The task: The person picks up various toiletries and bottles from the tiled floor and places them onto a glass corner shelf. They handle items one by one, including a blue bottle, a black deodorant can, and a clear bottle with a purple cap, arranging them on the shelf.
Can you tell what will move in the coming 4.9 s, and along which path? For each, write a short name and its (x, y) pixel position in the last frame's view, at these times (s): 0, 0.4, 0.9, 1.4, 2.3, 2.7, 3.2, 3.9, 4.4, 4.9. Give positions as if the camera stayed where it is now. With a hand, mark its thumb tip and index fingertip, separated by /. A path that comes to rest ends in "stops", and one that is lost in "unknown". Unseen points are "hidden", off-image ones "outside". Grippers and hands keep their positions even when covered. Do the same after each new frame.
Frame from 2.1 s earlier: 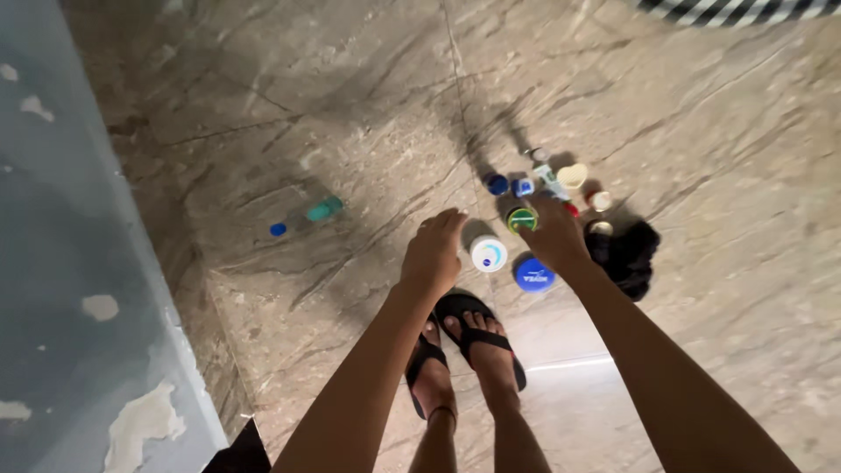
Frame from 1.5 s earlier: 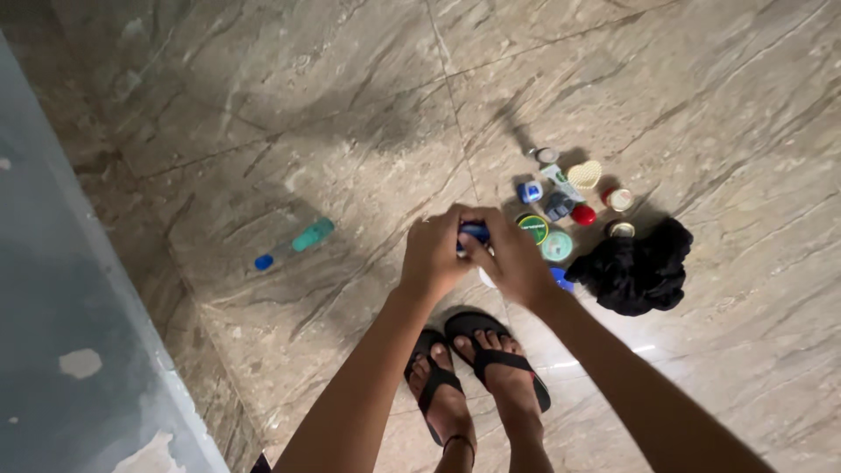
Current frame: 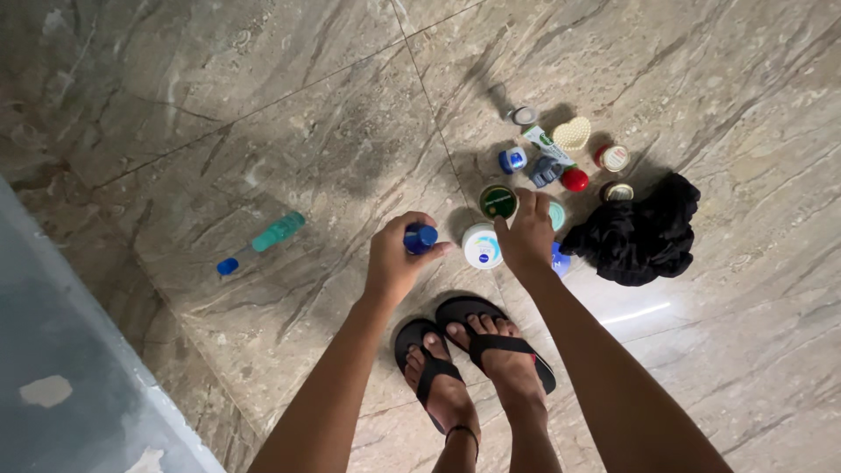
small dark blue bottle: (419, 238) (438, 292) hidden hidden hidden hidden hidden hidden hidden hidden
round jar with green lid: (498, 202) (491, 240) (491, 240) hidden hidden hidden hidden hidden hidden hidden
left hand: (451, 248)/(429, 228) (450, 295)/(444, 269) unknown
right hand: (499, 219)/(521, 188) (454, 315)/(463, 257) unknown

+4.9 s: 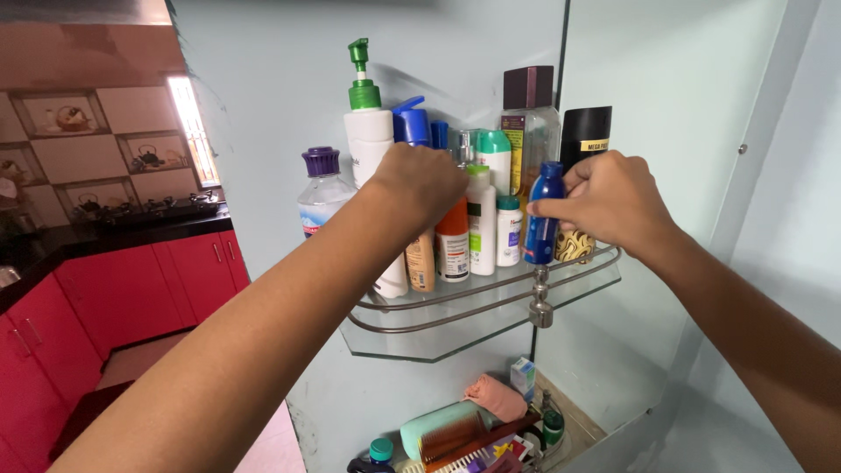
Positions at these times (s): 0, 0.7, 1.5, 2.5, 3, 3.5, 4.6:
small dark blue bottle: (543, 214) (450, 241) (413, 250) (401, 284) stops
beige bottle with red cap: (420, 256) (392, 220) (386, 208) (399, 236) (364, 262) (360, 270) (358, 271)
left hand: (428, 203)/(433, 198) (415, 163)/(406, 164) (391, 137)/(386, 142) (385, 174)/(402, 162) (354, 231)/(347, 216) (347, 226)/(348, 220) (345, 241)/(351, 224)
right hand: (537, 216)/(568, 205) (450, 241)/(468, 226) (411, 248)/(450, 237) (376, 259)/(391, 235) (341, 282)/(378, 256) (348, 271)/(369, 250) (363, 263)/(370, 236)

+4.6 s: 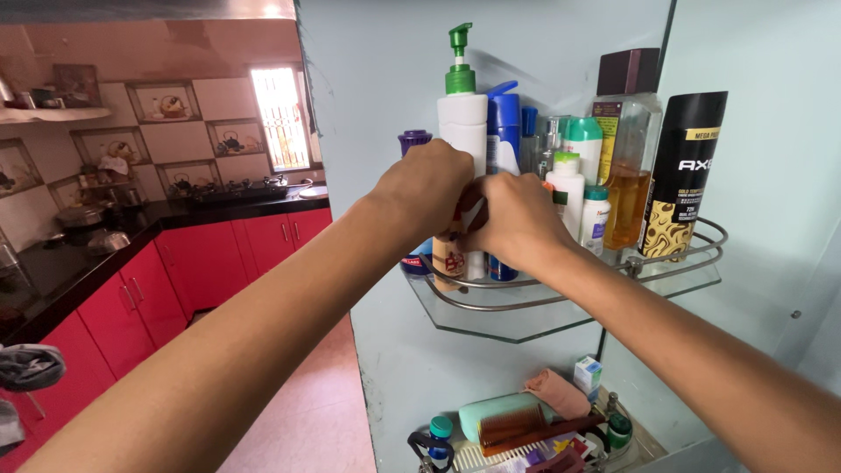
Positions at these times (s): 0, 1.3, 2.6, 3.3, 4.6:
left hand: (444, 222)/(451, 204) outside outside outside outside
right hand: (460, 244)/(468, 218) outside outside outside outside

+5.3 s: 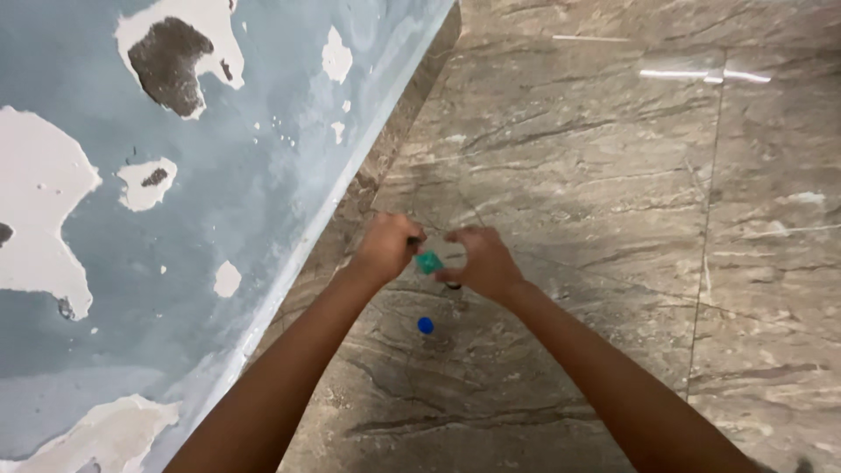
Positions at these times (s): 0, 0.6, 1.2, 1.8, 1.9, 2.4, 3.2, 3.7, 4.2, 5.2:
teal spray bottle: (428, 263) (553, 216) (423, 243) (446, 319) (441, 319) (396, 275) (434, 262) (425, 257) (432, 265) (459, 278)
clear bottle with blue cap: (426, 327) (426, 327) (426, 327) (451, 328) (447, 326) (453, 273) (509, 262) (528, 270) (509, 253) (526, 260)
small clear bottle with black band: (453, 284) (453, 284) (494, 323) (485, 294) (479, 291) (476, 313) stops
left hand: (419, 248)/(425, 240) (522, 153)/(535, 175) (442, 232)/(438, 225) (458, 333)/(453, 303) (457, 329)/(446, 306) (452, 250)/(430, 267) (502, 215)/(496, 221) (490, 213)/(491, 206) (494, 204)/(497, 200) (498, 202)/(509, 203)
right hand: (438, 280)/(448, 237) (523, 225)/(519, 189) (494, 342)/(500, 302) (481, 297)/(490, 284) (477, 298)/(483, 281) (465, 295)/(457, 258) (486, 273)/(502, 270) (522, 239)/(511, 265) (519, 204)/(505, 256) (532, 201)/(516, 270)

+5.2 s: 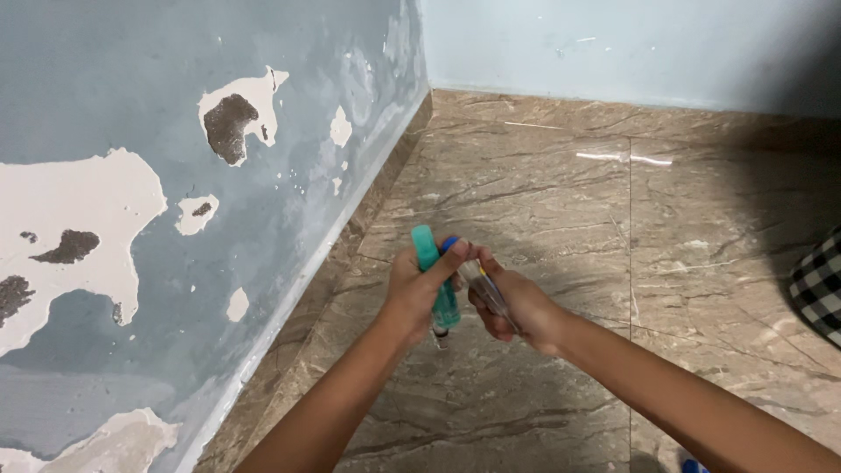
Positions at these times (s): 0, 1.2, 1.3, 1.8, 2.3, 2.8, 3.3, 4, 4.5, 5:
teal spray bottle: (435, 276) (391, 287) (381, 292) (341, 348) (261, 446) outside (240, 451) (394, 393) (376, 367) (400, 354)
clear bottle with blue cap: (481, 285) (487, 289) (484, 288) (435, 296) (336, 360) (313, 371) (312, 392) stops
small clear bottle with black band: (440, 336) (440, 336) (440, 336) (440, 336) (440, 336) (440, 336) (440, 336) (440, 336) (463, 352) (456, 354)
left hand: (461, 244)/(469, 248) (425, 260)/(422, 269) (408, 254)/(407, 283) (355, 297)/(362, 334) (274, 409)/(282, 417) (238, 446)/(247, 454) (243, 409)/(253, 414) (410, 351)/(400, 381) (402, 358)/(394, 358) (416, 343)/(412, 342)
right hand: (486, 247)/(475, 303) (495, 261)/(459, 288) (495, 266)/(457, 282) (431, 293)/(428, 284) (338, 365)/(332, 349) (317, 376)/(311, 356) (322, 379)/(300, 337) (418, 448)/(407, 428) (461, 362)/(455, 332) (434, 377)/(428, 330)

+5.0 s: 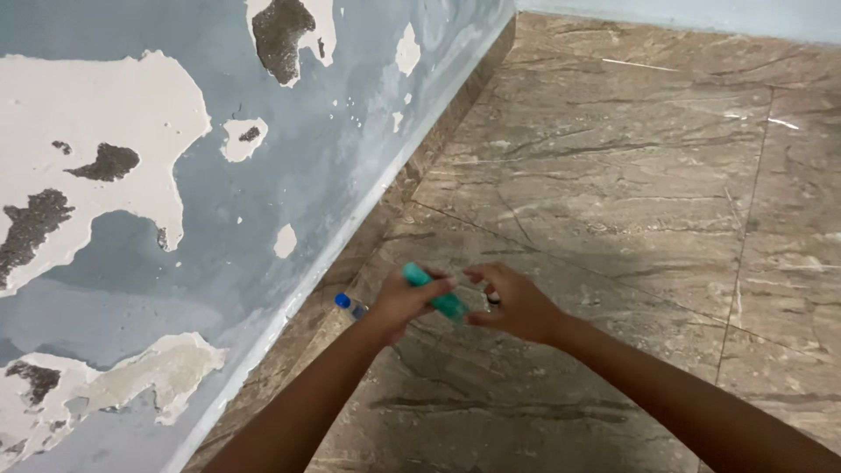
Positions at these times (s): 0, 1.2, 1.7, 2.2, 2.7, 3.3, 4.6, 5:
teal spray bottle: (435, 292) (587, 250) (610, 245) (605, 257) hidden hidden hidden hidden
left hand: (453, 283)/(448, 282) (570, 194)/(583, 183) (588, 180)/(619, 211) (601, 172)/(609, 208) unknown
right hand: (468, 319)/(466, 272) (583, 291)/(569, 260) (586, 277)/(604, 224) (588, 287)/(605, 237) unknown

